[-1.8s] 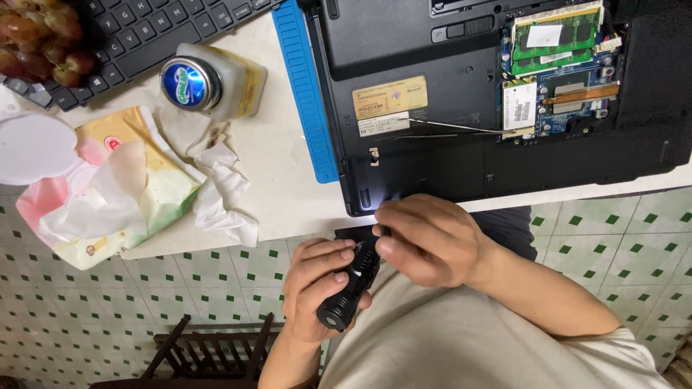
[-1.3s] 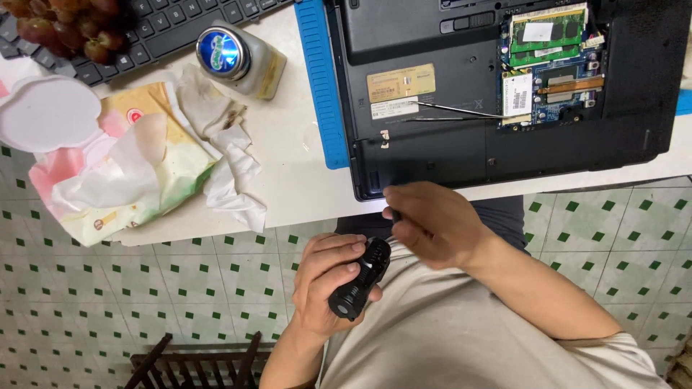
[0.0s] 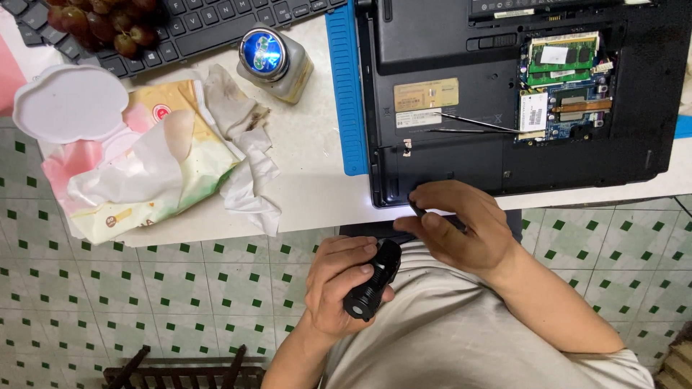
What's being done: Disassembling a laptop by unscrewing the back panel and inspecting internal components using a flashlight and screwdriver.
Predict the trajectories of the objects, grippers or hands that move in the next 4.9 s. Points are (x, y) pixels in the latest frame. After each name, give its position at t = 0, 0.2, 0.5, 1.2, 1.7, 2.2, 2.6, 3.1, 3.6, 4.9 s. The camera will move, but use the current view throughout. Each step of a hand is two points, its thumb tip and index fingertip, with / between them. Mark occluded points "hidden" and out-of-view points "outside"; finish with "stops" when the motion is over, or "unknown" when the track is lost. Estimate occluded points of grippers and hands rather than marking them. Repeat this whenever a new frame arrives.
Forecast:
right hand: (400, 218)/(425, 218) (422, 222)/(420, 208) (431, 221)/(425, 217) (407, 217)/(427, 214) (396, 219)/(430, 216) (427, 213)/(430, 223) (435, 204)/(438, 218) (422, 206)/(431, 217) (420, 211)/(437, 217) (419, 202)/(440, 220)

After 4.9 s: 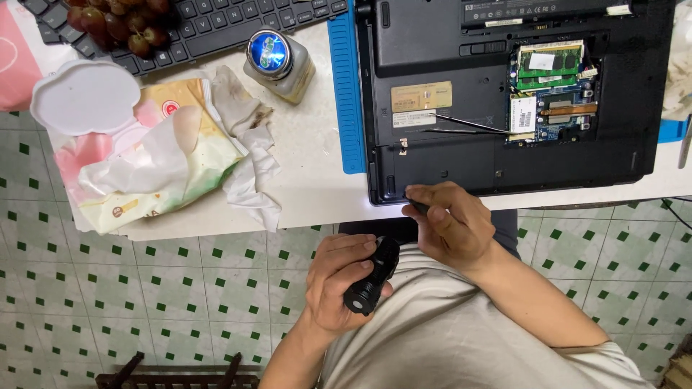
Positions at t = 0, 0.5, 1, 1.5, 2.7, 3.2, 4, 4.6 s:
black flashlight: (372, 276) (372, 275) (368, 266) (361, 261) (353, 259) (345, 272) (365, 242) (388, 254)
black precision screwdriver: (424, 209) (425, 204) (428, 211) (428, 211) (429, 213) (432, 214) (488, 166) (494, 159)
left hand: (390, 287)/(370, 264) (389, 288)/(370, 264) (384, 277)/(363, 256) (380, 270)/(357, 252) (366, 256)/(349, 252) (368, 268)/(342, 257) (375, 253)/(364, 235) (400, 267)/(381, 246)
right hand: (416, 198)/(434, 210) (408, 203)/(441, 204) (411, 204)/(433, 210) (426, 204)/(442, 214) (405, 203)/(419, 211) (401, 218)/(410, 215) (471, 174)/(529, 153) (474, 174)/(531, 140)

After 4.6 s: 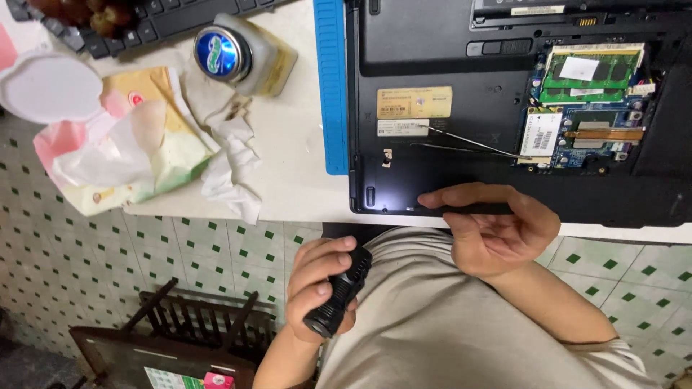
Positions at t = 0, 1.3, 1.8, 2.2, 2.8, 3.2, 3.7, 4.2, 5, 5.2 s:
black flashlight: (338, 292) (326, 262) (342, 262) (337, 260) (354, 274) (361, 277) (360, 279) (358, 285) (356, 292) (352, 294)
black precision screwdriver: (474, 209) (460, 210) (458, 212) (457, 215) (452, 223) (449, 229) (452, 225) (432, 229) (379, 253) (378, 257)
small silver screwdriver bit: (412, 209) (405, 204) (407, 205) (406, 207) (404, 205) (403, 205) (400, 204) (388, 215) hidden hidden
left hand: (352, 304)/(328, 287) (339, 271)/(313, 254) (358, 275)/(333, 252) (350, 273)/(325, 248) (370, 287)/(344, 272) (377, 290)/(351, 282) (378, 292)/(350, 286) (375, 297)/(348, 290) (374, 304)/(345, 298) (370, 306)/(340, 300)
right hand: (452, 216)/(516, 201) (439, 218)/(484, 192) (440, 218)/(478, 191) (436, 220)/(465, 199) (431, 223)/(451, 216) (427, 227)/(446, 224) (430, 227)/(453, 219) (410, 234)/(433, 224) (374, 241)/(367, 234) (371, 252)/(368, 242)

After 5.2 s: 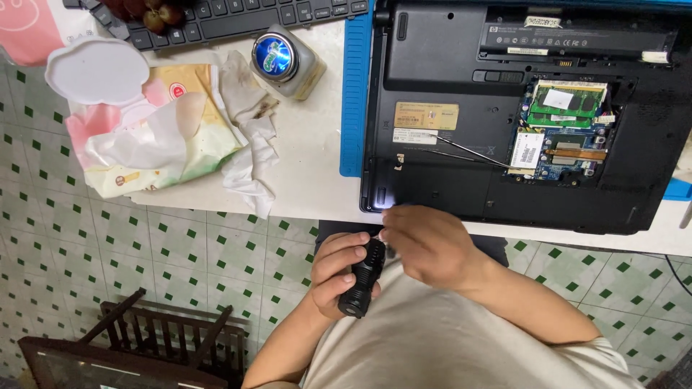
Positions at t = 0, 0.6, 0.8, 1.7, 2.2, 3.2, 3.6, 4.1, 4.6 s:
black flashlight: (363, 278) (350, 275) (352, 273) (333, 247) (338, 248) (439, 223) (462, 148) (456, 151) (425, 159)
black precision screwdriver: (389, 244) (400, 228) (404, 222) (394, 238) (401, 236) (571, 113) (529, 124) (547, 118) (529, 113)
left hand: (379, 290)/(353, 282) (369, 287)/(340, 279) (363, 288)/(336, 273) (344, 259)/(316, 247) (348, 261)/(319, 247) (445, 238)/(432, 214) (475, 160)/(453, 134) (473, 162)/(446, 140) (439, 174)/(410, 149)
right hand: (383, 239)/(380, 231) (390, 230)/(385, 217) (391, 234)/(414, 243) (377, 247)/(390, 229) (389, 245)/(404, 230) (527, 109)/(596, 104) (507, 119)/(511, 118) (508, 106)/(515, 110) (515, 106)/(531, 107)

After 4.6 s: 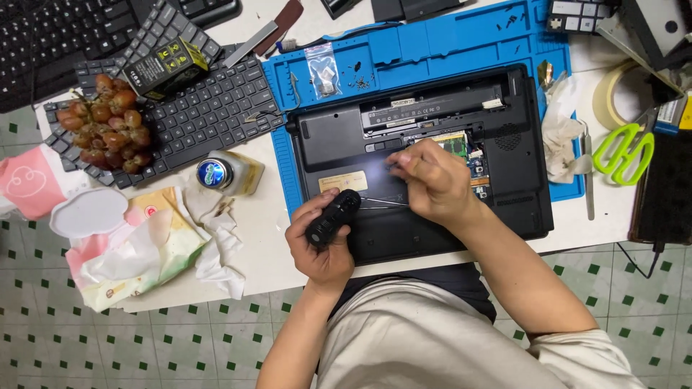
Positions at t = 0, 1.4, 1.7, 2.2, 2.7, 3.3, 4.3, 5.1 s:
black flashlight: (333, 218) (309, 231) (315, 225) (339, 223) (338, 221) (338, 221) (336, 221) (321, 229)
left hand: (344, 227)/(322, 214) (317, 240)/(297, 227) (322, 234)/(305, 221) (352, 229)/(332, 214) (349, 230)/(332, 214) (349, 230)/(330, 214) (347, 226)/(328, 213) (331, 238)/(311, 224)
right hand: (394, 165)/(399, 164) (397, 162)/(404, 162) (409, 161)/(429, 170) (406, 175)/(416, 186) (399, 183)/(401, 184) (402, 172)/(415, 173) (394, 176)/(407, 176) (391, 182)/(401, 178)

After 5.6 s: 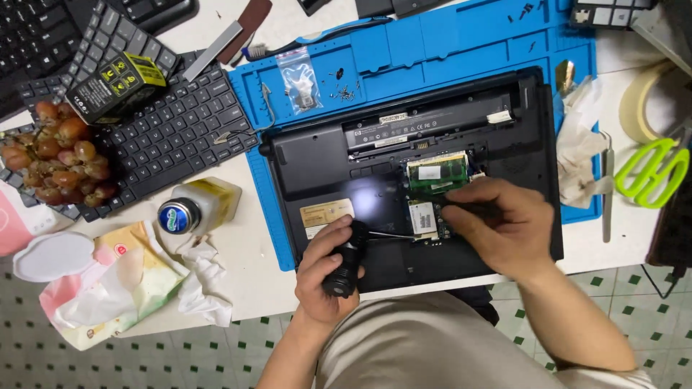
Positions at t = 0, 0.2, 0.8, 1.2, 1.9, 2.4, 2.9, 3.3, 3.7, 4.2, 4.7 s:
black flashlight: (347, 259) (355, 246) (344, 250) (268, 285) (239, 247) (239, 247) (239, 247) (239, 247) hidden hidden hidden
black precision screwdriver: (467, 204) (474, 192) (458, 200) (477, 204) (407, 270) (453, 252) (558, 162) (570, 173) (567, 176) (562, 178) (562, 179)
small silver screwdriver bit: hidden hidden (409, 195) (423, 215) (340, 302) (384, 275) (442, 57) (428, 40) stops
left hand: (358, 273)/(337, 260) (370, 247)/(349, 241) (358, 256)/(334, 249) (278, 279)/(252, 276) (319, 302)/(311, 272) (382, 264)/(389, 263) (423, 62)/(420, 58) (412, 42)/(417, 31) outside outside outside
right hand: (447, 208)/(455, 197) (451, 197)/(454, 186) (447, 203)/(450, 195) (478, 205)/(470, 199) (409, 268)/(404, 263) (466, 251)/(456, 238) (577, 159)/(575, 161) (580, 172)/(576, 165) (577, 172)/(574, 167) (572, 172)/(567, 166) (571, 173)/(566, 167)

